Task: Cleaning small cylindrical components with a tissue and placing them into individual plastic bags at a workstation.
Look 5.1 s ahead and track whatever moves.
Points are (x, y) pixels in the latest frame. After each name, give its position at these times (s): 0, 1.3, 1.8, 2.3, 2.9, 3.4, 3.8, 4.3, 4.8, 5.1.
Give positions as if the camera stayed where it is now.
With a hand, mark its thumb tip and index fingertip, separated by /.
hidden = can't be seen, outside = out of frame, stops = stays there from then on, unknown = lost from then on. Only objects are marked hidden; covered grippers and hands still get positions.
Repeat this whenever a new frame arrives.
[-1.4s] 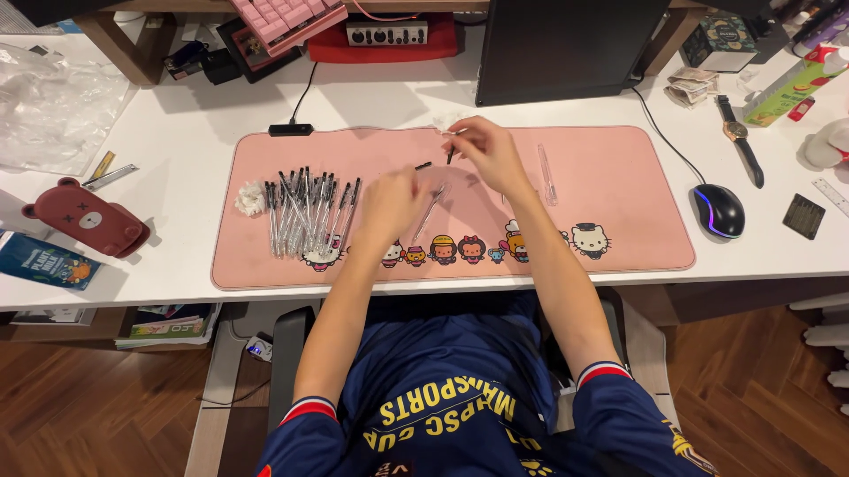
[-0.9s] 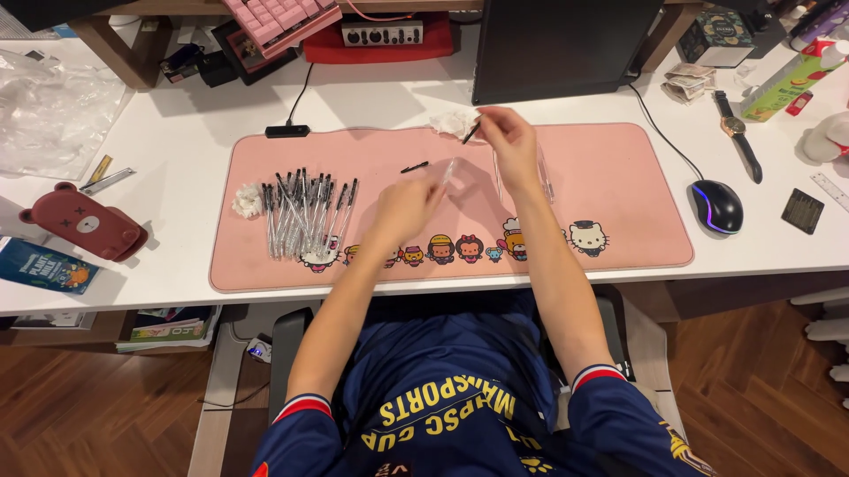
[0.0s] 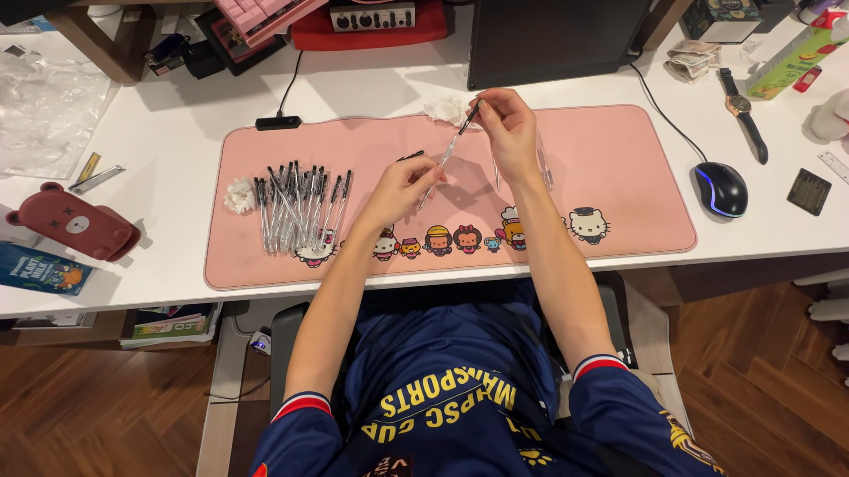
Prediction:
clear gel pen: (439, 167) (430, 168) (429, 164) (429, 164) (424, 135) (404, 141) (404, 142) (422, 137) (347, 136) (295, 176)
black and clear pen cap: (468, 119) (444, 138) (437, 134) (435, 130) (455, 125) (430, 151) (428, 155) (455, 134) hidden hidden
left hand: (441, 173)/(446, 184) (435, 164)/(441, 178) (434, 158)/(440, 169) (436, 155)/(440, 165) (417, 144)/(415, 132) (381, 127)/(389, 130) (387, 130)/(395, 131) (413, 143)/(410, 129) (349, 126)/(352, 120) (306, 167)/(300, 167)
right hand: (482, 102)/(481, 93) (454, 122)/(449, 114) (441, 130)/(437, 110) (431, 142)/(436, 104) (452, 121)/(464, 112) (446, 152)/(417, 131) (442, 160)/(415, 142) (447, 130)/(446, 129) (407, 181)/(404, 163) (463, 157)/(465, 146)

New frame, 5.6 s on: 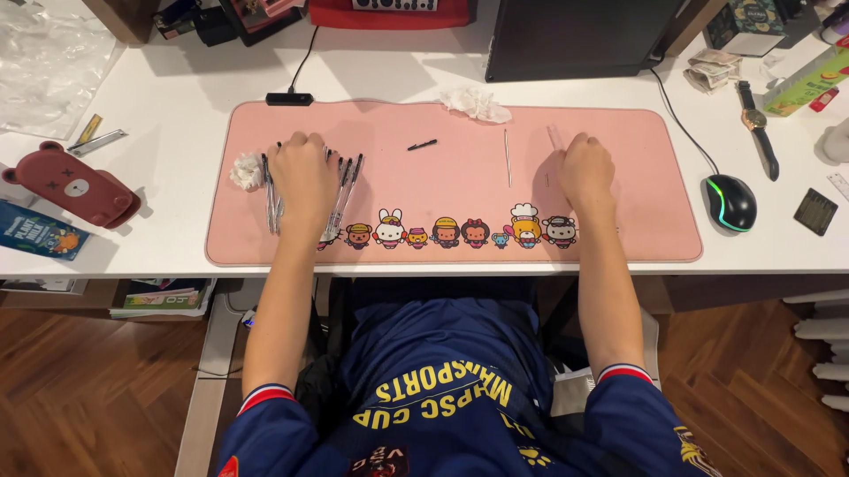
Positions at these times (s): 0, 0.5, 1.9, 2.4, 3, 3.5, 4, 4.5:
clear empty pen barrel: (558, 147) (440, 103) (454, 144) (455, 141) (440, 119) (445, 140) (458, 145) (453, 141)
crumpled white tissue: (475, 105) (475, 105) (473, 122) (482, 118) (503, 113) (462, 123) (479, 121) (473, 121)
left hand: (331, 158)/(321, 150) (447, 112)/(451, 116) (461, 153)/(452, 142) (456, 146)/(456, 137) (412, 113)/(416, 107) (445, 136)/(432, 128) (455, 146)/(460, 153) (451, 145)/(446, 143)
right hand: (566, 153)/(578, 154) (449, 127)/(451, 118) (461, 124)/(461, 125) (485, 111)/(480, 110) (502, 106)/(499, 101) (449, 132)/(446, 125) (470, 122)/(469, 122) (467, 119)/(464, 118)

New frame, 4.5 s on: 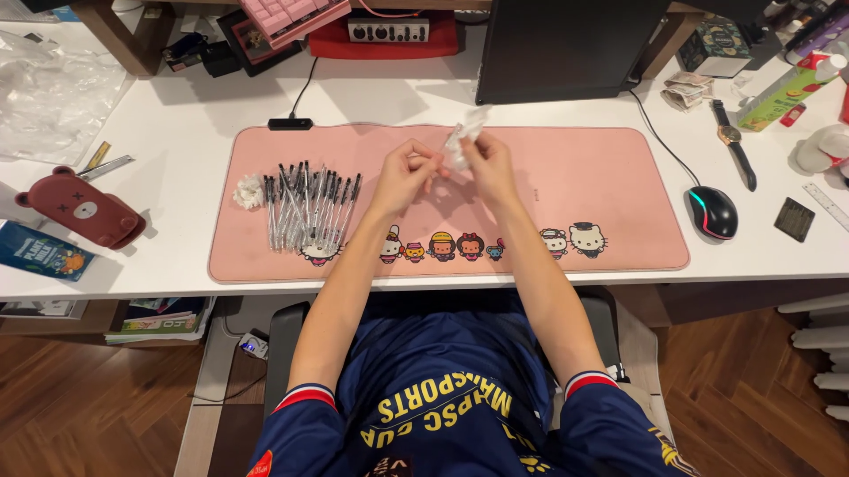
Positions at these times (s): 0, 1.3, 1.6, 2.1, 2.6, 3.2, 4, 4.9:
clear empty pen barrel: (444, 156) (460, 134) (428, 121) (418, 115) (438, 123) (453, 137) (474, 153) (470, 153)
crumpled white tissue: (463, 138) (456, 142) (479, 133) (532, 132) stops
small clear pen end piece: (535, 195) (535, 195) (535, 195) (535, 195) (536, 176) (537, 154) (498, 129) (488, 132)
left hand: (442, 160)/(438, 158) (449, 166)/(436, 168) (426, 145)/(420, 146) (418, 139)/(419, 140) (435, 149)/(433, 145) (446, 168)/(447, 160) (455, 181)/(458, 172) (453, 174)/(454, 170)
right hand: (457, 136)/(455, 136) (448, 145)/(454, 139) (474, 128)/(485, 113) (535, 146)/(541, 118) (538, 188)/(545, 188) (536, 166)/(532, 166) (506, 117)/(501, 120) (498, 126)/(489, 125)

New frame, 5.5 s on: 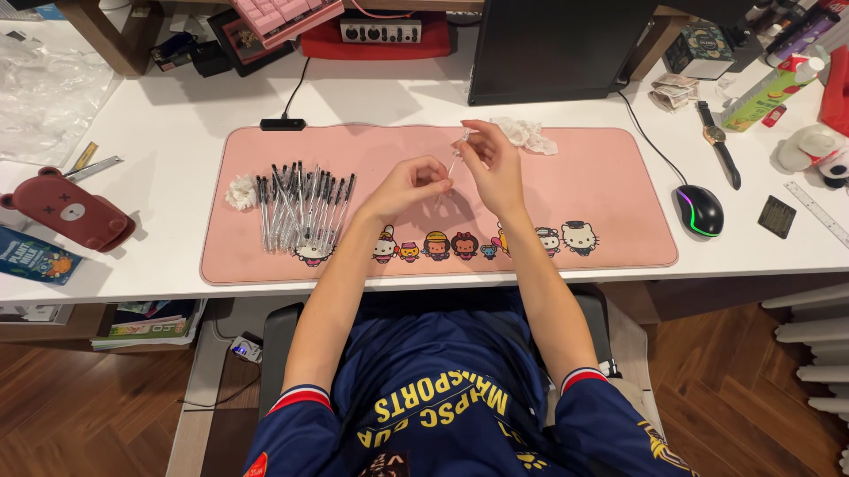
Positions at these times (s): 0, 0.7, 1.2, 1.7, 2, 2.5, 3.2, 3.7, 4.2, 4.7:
clear empty pen barrel: (454, 160) (439, 165) (430, 151) (433, 155) (438, 157) (434, 151) (419, 139) (403, 131) (413, 139) (421, 145)
crumpled white tissue: (527, 136) (527, 136) (509, 130) (514, 126) (453, 148) (427, 145) (508, 132) (528, 158) stops
left hand: (455, 184)/(454, 177) (442, 172)/(446, 169) (430, 159)/(434, 158) (434, 162)/(437, 162) (438, 161)/(441, 159) (436, 164)/(433, 160) (419, 149)/(423, 148) (402, 139)/(406, 135) (414, 144)/(414, 140) (422, 151)/(422, 147)
right hand: (461, 145)/(464, 120) (465, 149)/(465, 118) (515, 139)/(516, 123) (514, 133)/(520, 119) (452, 146)/(455, 133) (433, 151)/(442, 133) (520, 131)/(521, 129) (505, 146)/(517, 137) (432, 161)/(439, 149) (499, 165)/(504, 172)

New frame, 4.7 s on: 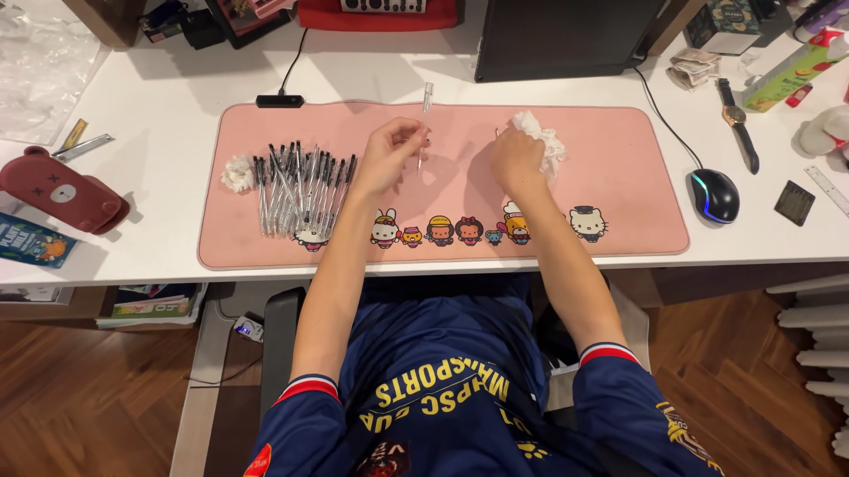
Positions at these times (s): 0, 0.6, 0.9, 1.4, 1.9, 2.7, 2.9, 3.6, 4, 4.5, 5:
clear empty pen barrel: (423, 123) (440, 171) (439, 176) (438, 184) stops
crumpled white tissue: (540, 138) (540, 138) (540, 138) (520, 134) (442, 117) (490, 96) (515, 91) (442, 143) (442, 150) (440, 154) (438, 155)
thin pen ink refill: (497, 138) (479, 125) (464, 119) (434, 106) (454, 106) (464, 132) (449, 115) (442, 157) (441, 157) (438, 150) (430, 129)
left hand: (425, 130)/(424, 126) (449, 176)/(435, 171) (454, 160)/(451, 162) (436, 139)/(440, 147) (446, 145)/(444, 162) (448, 151)/(451, 161) (437, 140)/(443, 145) (418, 124)/(433, 125) (430, 130)/(421, 115) (438, 136)/(435, 138) (431, 130)/(430, 130)
right hand: (505, 145)/(509, 153) (474, 136)/(476, 137) (462, 126)/(458, 131) (529, 145)/(526, 134) (441, 129)/(444, 111) (494, 101)/(493, 109) (511, 91)/(509, 92) (430, 155)/(428, 157) (428, 162)/(426, 166) (424, 164)/(422, 168) (431, 161)/(423, 165)

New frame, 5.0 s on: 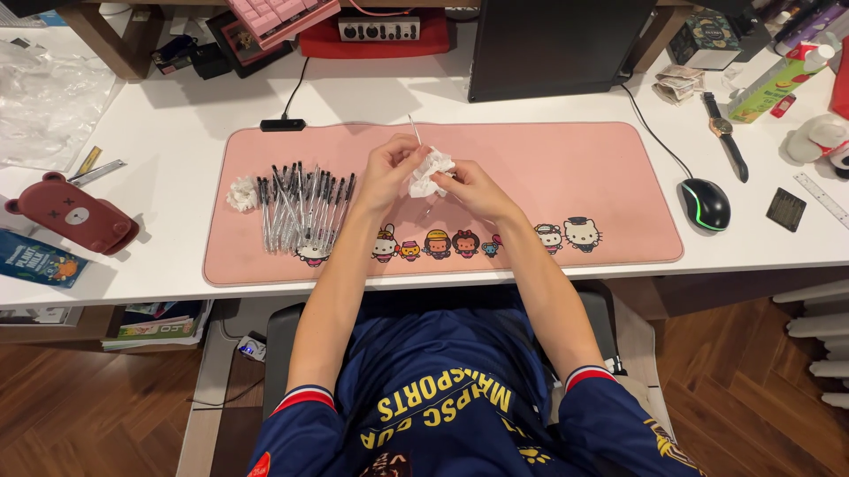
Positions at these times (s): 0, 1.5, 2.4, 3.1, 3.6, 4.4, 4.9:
clear empty pen barrel: (432, 203) (432, 203) (443, 181) (446, 184) (441, 191) (437, 180) (441, 191)
crumpled white tissue: (430, 172) (517, 139) stops
thin pen ink refill: (422, 148) (440, 146) (500, 139) (497, 142) (478, 152) (443, 163) (442, 186)
left hand: (427, 150)/(426, 149) (427, 153)/(435, 155) (448, 174)/(442, 193) (451, 180)/(448, 193) (452, 183)/(451, 190) (444, 165)/(450, 180) (451, 174)/(451, 173)
right hand: (426, 179)/(419, 182) (452, 154)/(446, 144) (524, 109)/(527, 102) (533, 109)/(536, 103) (503, 117)/(511, 108) (455, 144)/(451, 129) (450, 151)/(453, 139)

